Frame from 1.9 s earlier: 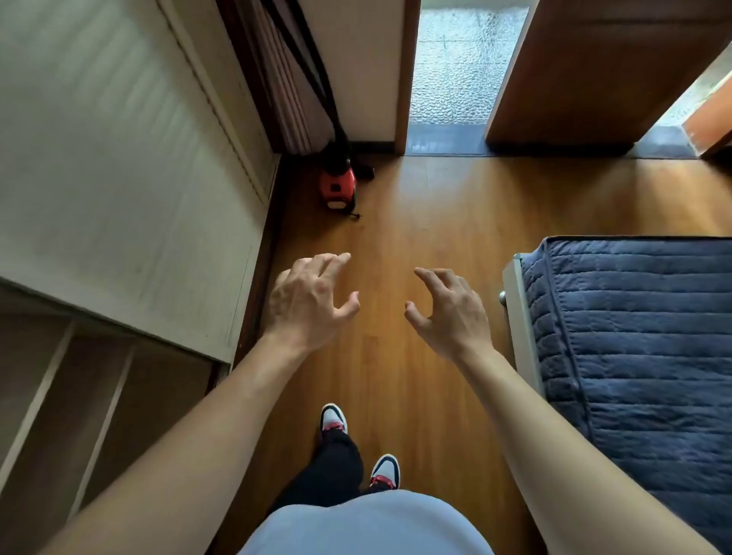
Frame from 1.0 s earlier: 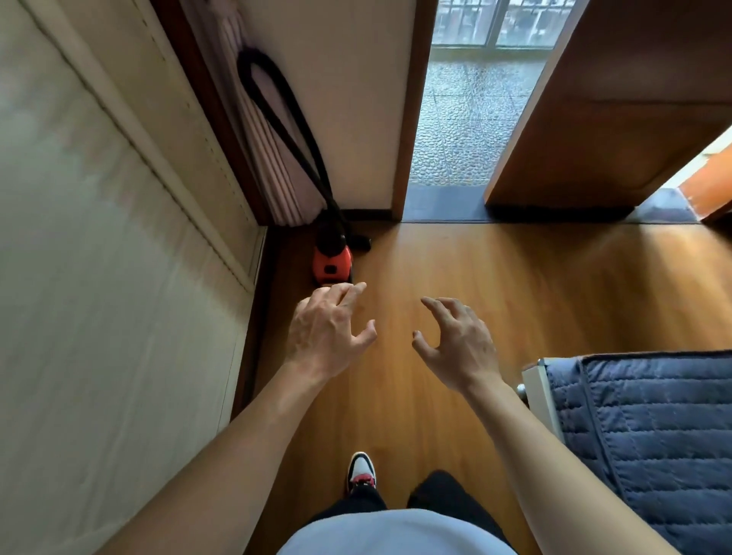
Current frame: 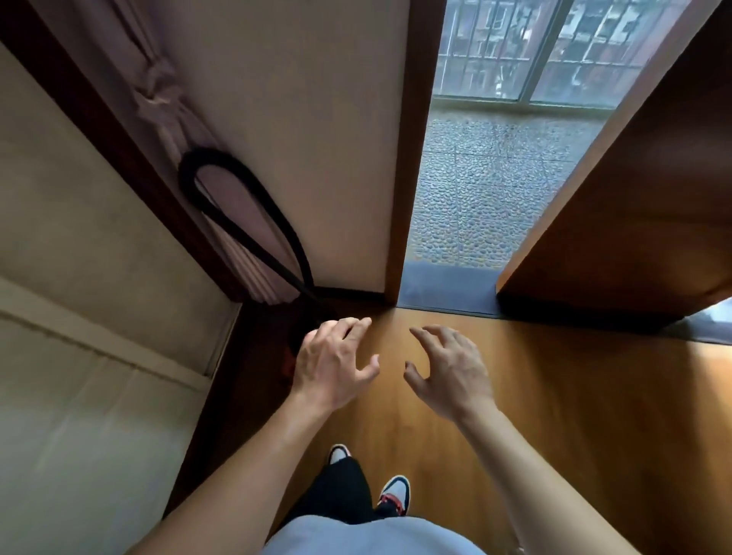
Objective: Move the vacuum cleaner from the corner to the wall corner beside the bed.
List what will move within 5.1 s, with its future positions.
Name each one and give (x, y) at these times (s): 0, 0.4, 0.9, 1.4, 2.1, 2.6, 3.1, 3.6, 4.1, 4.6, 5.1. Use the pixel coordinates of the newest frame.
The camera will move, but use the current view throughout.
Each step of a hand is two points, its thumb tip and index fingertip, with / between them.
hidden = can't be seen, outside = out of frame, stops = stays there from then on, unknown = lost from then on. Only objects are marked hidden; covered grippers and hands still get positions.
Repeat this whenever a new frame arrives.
red and black vacuum cleaner: (297, 341) (297, 341) (297, 341) (297, 341) (297, 341) (297, 341) (310, 350) (308, 353) (300, 348) (282, 322) (257, 320)
left hand: (377, 355)/(366, 320) (351, 280)/(339, 259) (291, 233)/(272, 225) (288, 258)/(265, 264) (300, 303)/(283, 306) (306, 328)/(293, 329) (305, 325)/(299, 332) (304, 328)/(301, 340) (293, 323)/(293, 334) (268, 282)/(269, 289) (220, 255)/(225, 263)
right hand: (404, 363)/(412, 328) (377, 288)/(380, 262) (321, 216)/(319, 208) (318, 229)/(307, 222) (311, 271)/(305, 263) (301, 296)/(296, 277) (286, 289)/(288, 286) (286, 289)/(297, 289) (275, 287)/(286, 287) (241, 242)/(253, 239) (184, 186)/(202, 184)

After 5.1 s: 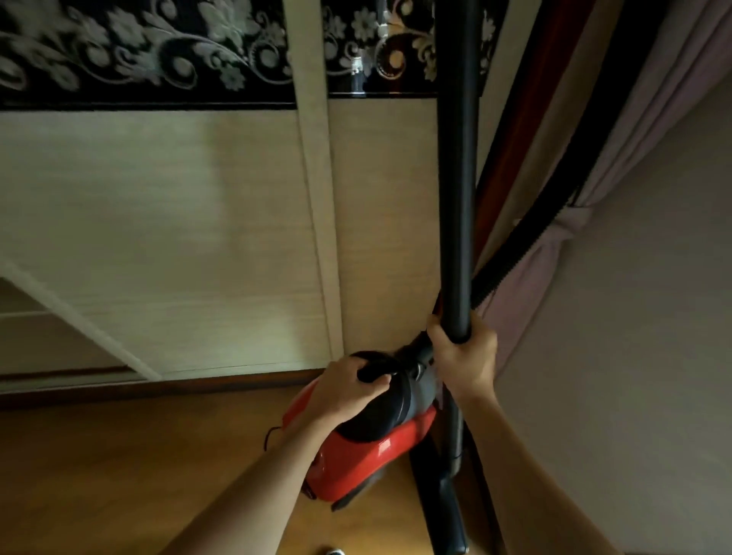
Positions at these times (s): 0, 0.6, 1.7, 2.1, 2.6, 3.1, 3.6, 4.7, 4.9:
red and black vacuum cleaner: (364, 423) (274, 486) outside outside outside outside outside hidden hidden
left hand: (389, 377)/(376, 390) (287, 407)/(274, 427) outside outside outside outside outside unknown
right hand: (430, 320)/(442, 335) (309, 332)/(324, 330) outside outside outside outside outside unknown

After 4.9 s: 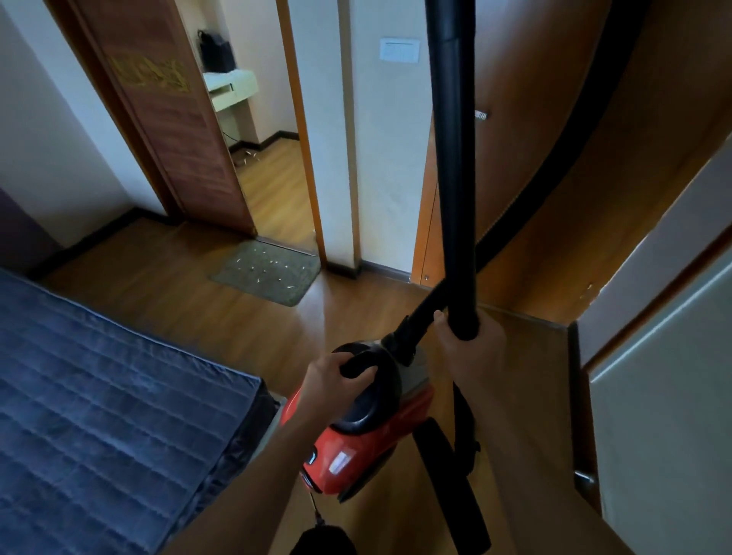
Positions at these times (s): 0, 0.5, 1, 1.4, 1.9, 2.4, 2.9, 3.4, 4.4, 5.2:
red and black vacuum cleaner: (360, 421) (355, 326) (323, 251) (289, 230) (246, 196) (207, 188) (123, 176) (77, 172) (27, 162) (10, 157)
left hand: (373, 368)/(361, 383) (360, 288)/(354, 295) (327, 224)/(322, 229) (288, 208)/(282, 213) (240, 167)/(238, 179) (192, 160)/(194, 165) (111, 148)/(109, 150) (62, 145)/(61, 151) (9, 137)/(8, 138) outside
right hand: (436, 315)/(451, 338) (393, 243)/(405, 243) (341, 178)/(347, 173) (291, 159)/(296, 154) (239, 133)/(243, 138) (191, 135)/(196, 129) (111, 129)/(115, 124) (65, 124)/(67, 119) (19, 119)/(20, 116) (12, 115)/(10, 109)

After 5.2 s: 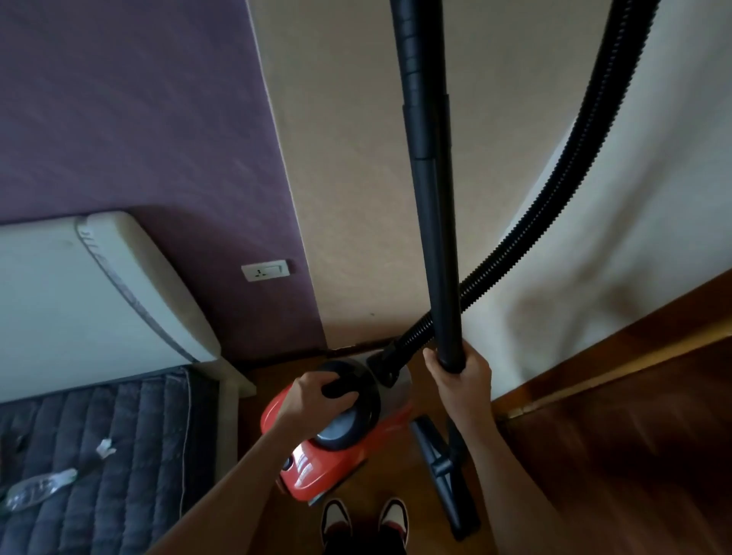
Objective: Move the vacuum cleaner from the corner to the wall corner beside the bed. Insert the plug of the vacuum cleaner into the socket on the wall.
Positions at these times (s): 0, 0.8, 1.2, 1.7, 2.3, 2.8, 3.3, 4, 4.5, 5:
red and black vacuum cleaner: (337, 426) (346, 405) (356, 394) (365, 385) (378, 384) (379, 383) (374, 381) stops
left hand: (352, 393)/(346, 396) (363, 377)/(360, 378) (371, 375)/(370, 375) (378, 371)/(378, 369) (395, 368)/(394, 367) (398, 368)/(395, 364) (384, 367)/(380, 353) (296, 417)/(290, 406) (317, 433)/(316, 418) (310, 430)/(308, 425)
right hand: (424, 353)/(433, 356) (420, 340)/(427, 343) (414, 342)/(419, 344) (414, 338)/(419, 339) (431, 330)/(435, 332) (432, 329)/(436, 330) (428, 333)/(445, 327) (315, 404)/(311, 392) (317, 426)/(313, 416) (325, 416)/(323, 405)

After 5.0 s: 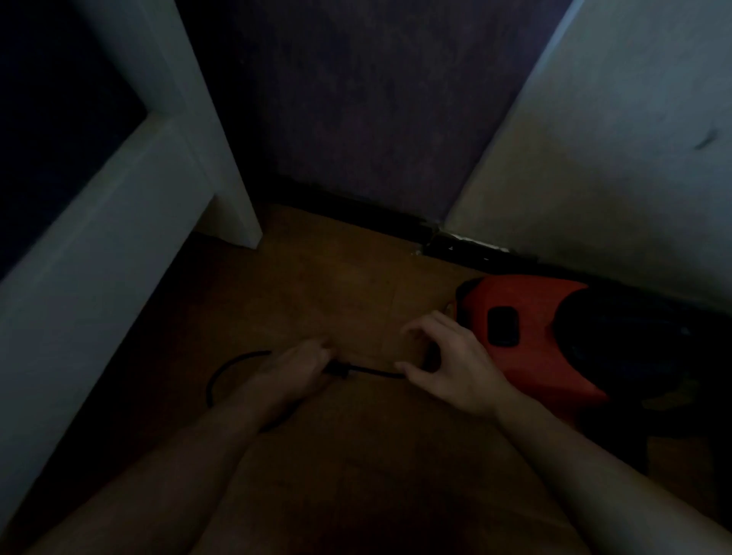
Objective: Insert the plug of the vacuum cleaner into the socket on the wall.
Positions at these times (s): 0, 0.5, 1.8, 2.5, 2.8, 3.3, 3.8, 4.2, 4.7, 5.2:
black power plug with cord: (336, 368) (372, 252) (445, 301) (441, 304) (450, 289) (451, 293) (443, 274) (436, 281) (419, 297) (419, 297)
left hand: (335, 378)/(335, 363) (382, 272)/(377, 268) (448, 312)/(444, 303) (436, 349)/(441, 314) (440, 325)/(446, 301) (441, 325)/(448, 297) (436, 305)/(442, 291) (424, 305)/(439, 288) (458, 371)/(447, 369) (419, 381)/(418, 384)
right hand: (397, 368)/(402, 336) (453, 305)/(443, 268) (576, 354)/(582, 300) (570, 344)/(579, 301) (567, 344)/(576, 300) (569, 326)/(576, 294) (564, 331)/(565, 309) (564, 327)/(566, 311) (562, 325)/(568, 306) (562, 329)/(566, 304)

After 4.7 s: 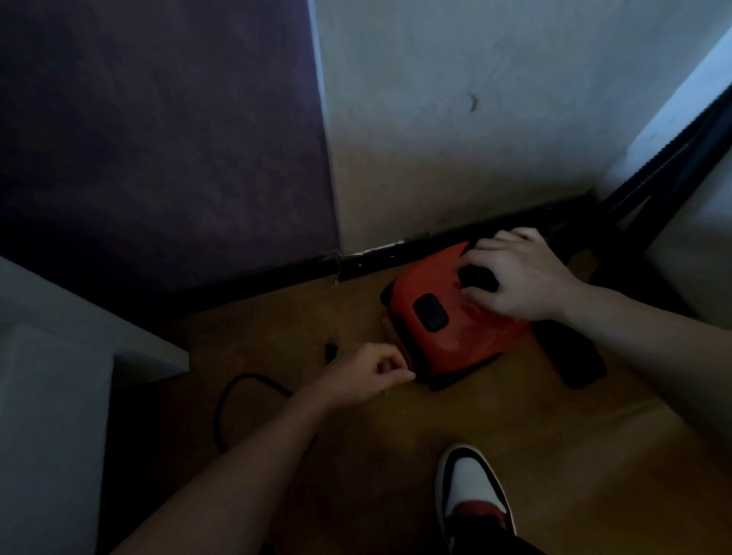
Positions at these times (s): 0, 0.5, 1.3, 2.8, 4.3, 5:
left hand: (414, 373)/(406, 376) (395, 394)/(396, 398) (403, 409)/(400, 428) (473, 370)/(460, 393) (373, 359)/(388, 369) (392, 329)/(419, 355)

